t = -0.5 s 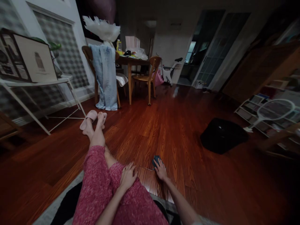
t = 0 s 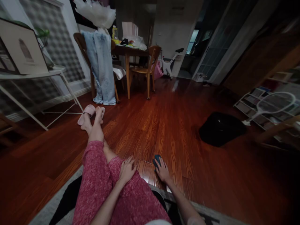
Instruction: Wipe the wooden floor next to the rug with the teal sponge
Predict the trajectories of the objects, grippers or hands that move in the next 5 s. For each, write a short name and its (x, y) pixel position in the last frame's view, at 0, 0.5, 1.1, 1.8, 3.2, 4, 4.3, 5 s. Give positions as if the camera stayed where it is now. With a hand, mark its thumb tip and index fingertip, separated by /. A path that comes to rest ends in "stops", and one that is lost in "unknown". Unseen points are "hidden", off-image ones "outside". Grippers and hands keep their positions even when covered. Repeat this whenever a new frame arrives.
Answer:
teal sponge: (157, 161) (156, 163) (159, 150) (155, 161) (167, 159) (171, 158) (152, 165) (181, 167)
right hand: (156, 167)/(154, 160) (155, 170)/(153, 163) (157, 154)/(157, 149) (154, 167)/(152, 160) (165, 164)/(165, 158) (166, 161)/(168, 155) (152, 172)/(150, 164) (176, 166)/(181, 161)

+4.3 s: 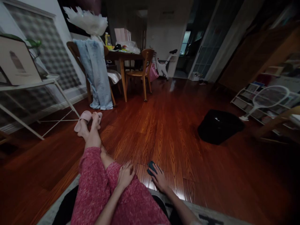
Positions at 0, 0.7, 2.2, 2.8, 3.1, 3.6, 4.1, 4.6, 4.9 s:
teal sponge: (152, 168) (181, 168) (145, 166) (190, 168) (176, 171) (144, 156) (163, 146) (193, 164) (167, 163)
right hand: (152, 176)/(149, 168) (176, 168)/(181, 162) (145, 173)/(143, 165) (186, 170)/(187, 165) (172, 176)/(174, 169) (145, 163)/(142, 157) (163, 151)/(162, 146) (188, 165)/(191, 160) (163, 167)/(164, 160)

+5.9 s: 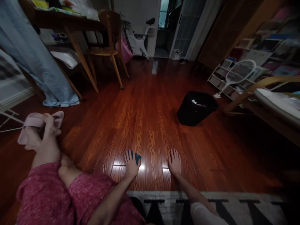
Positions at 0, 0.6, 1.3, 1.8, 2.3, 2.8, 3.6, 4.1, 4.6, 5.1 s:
teal sponge: (135, 158) (143, 149) (134, 154) (138, 152) (140, 157) (132, 149) (150, 160) (116, 149) (141, 168) (122, 145)
left hand: (138, 159)/(134, 150) (145, 156)/(145, 148) (140, 161)/(138, 152) (138, 161)/(139, 153) (146, 167)/(142, 158) (133, 156)/(134, 147) (152, 169)/(153, 159) (121, 152)/(119, 146) (145, 183)/(142, 166) (124, 152)/(124, 145)
right hand: (170, 157)/(171, 150) (170, 157)/(171, 150) (170, 157)/(172, 150) (167, 165)/(170, 157) stops

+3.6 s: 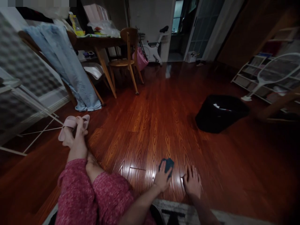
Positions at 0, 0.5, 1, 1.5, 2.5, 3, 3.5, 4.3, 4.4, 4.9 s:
teal sponge: (166, 167) (133, 152) (157, 174) (137, 149) (139, 133) (174, 154) (121, 148) (159, 160) (145, 151) (155, 160)
left hand: (170, 177)/(170, 166) (137, 156)/(135, 150) (162, 192)/(158, 172) (140, 156)/(140, 148) (144, 138)/(140, 133) (174, 163)/(176, 155) (125, 153)/(123, 147) (159, 169)/(161, 160) (145, 159)/(146, 151) (156, 172)/(156, 160)
right hand: (186, 175)/(188, 166) (186, 174)/(188, 166) (185, 175)/(188, 165) (186, 174)/(188, 166) (186, 176)/(189, 166) (186, 176)/(189, 167) (186, 175)/(188, 166) (186, 174)/(188, 165) (185, 173)/(188, 165) (181, 172)/(180, 162)

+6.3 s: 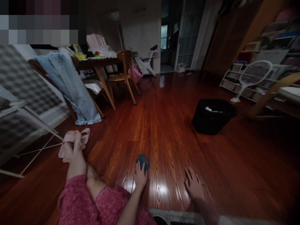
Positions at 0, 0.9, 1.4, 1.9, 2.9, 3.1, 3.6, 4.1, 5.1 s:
teal sponge: (142, 164) (142, 164) (172, 188) (141, 170) (158, 177) (168, 185) (138, 169) (153, 170) (138, 165)
left hand: (144, 174)/(144, 163) (146, 174)/(145, 164) (174, 202)/(174, 189) (147, 180)/(143, 169) (160, 194)/(160, 178) (167, 200)/(170, 185) (144, 179)/(140, 167) (155, 182)/(155, 170) (142, 175)/(141, 165)

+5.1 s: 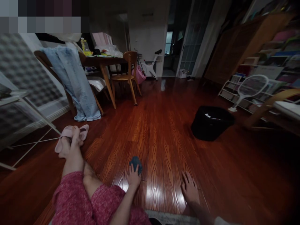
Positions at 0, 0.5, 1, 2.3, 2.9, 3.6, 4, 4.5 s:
teal sponge: (135, 166) (165, 187) (131, 167) (164, 186) (139, 172) (128, 167) (168, 194) (131, 168)
left hand: (140, 175)/(139, 166) (166, 205)/(167, 188) (135, 176)/(133, 166) (165, 204)/(166, 187) (145, 187)/(142, 173) (134, 177)/(130, 166) (168, 211)/(169, 195) (137, 178)/(133, 167)

